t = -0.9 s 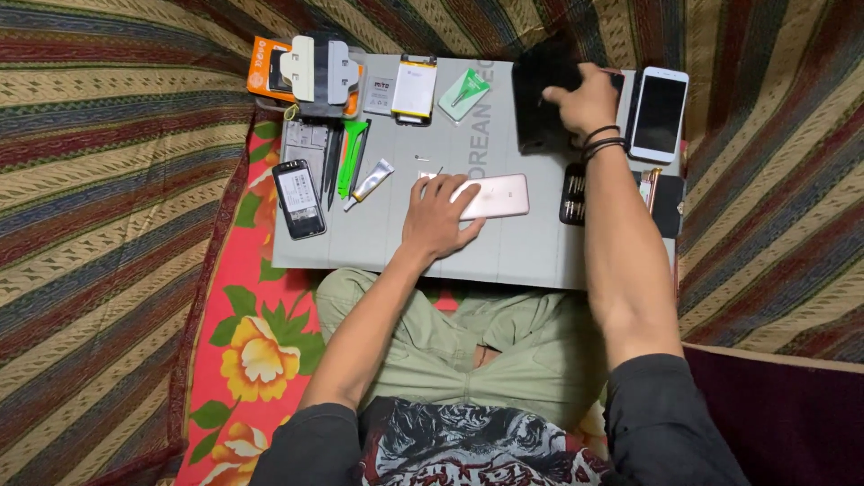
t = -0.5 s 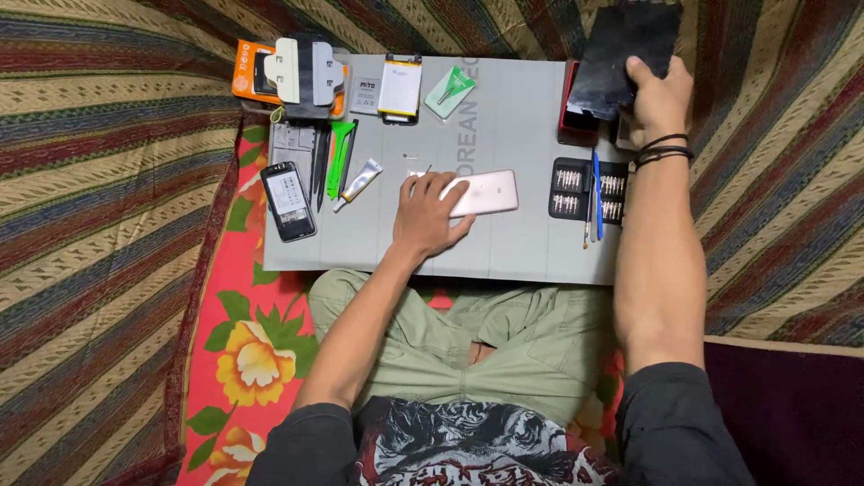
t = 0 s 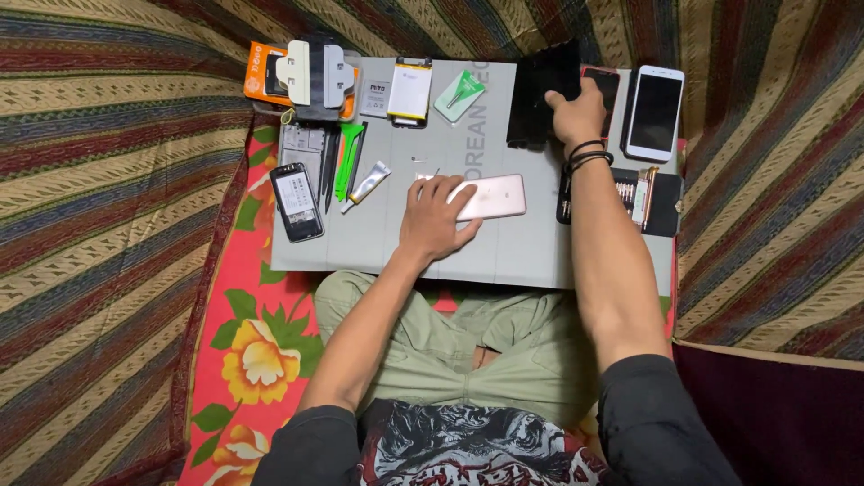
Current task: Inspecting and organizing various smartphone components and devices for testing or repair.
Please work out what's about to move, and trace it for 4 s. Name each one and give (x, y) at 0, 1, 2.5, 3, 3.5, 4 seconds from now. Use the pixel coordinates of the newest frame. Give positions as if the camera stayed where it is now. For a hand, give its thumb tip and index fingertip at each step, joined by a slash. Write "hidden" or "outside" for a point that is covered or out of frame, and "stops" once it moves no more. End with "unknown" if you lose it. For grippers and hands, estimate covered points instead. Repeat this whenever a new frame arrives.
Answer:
red smartphone: (602, 96) (596, 94) (630, 64) (586, 101) stops
right hand: (554, 98)/(567, 86) (577, 90)/(598, 74) (618, 76)/(656, 34) (569, 118)/(601, 83) (625, 116)/(675, 85) (622, 126)/(676, 95)

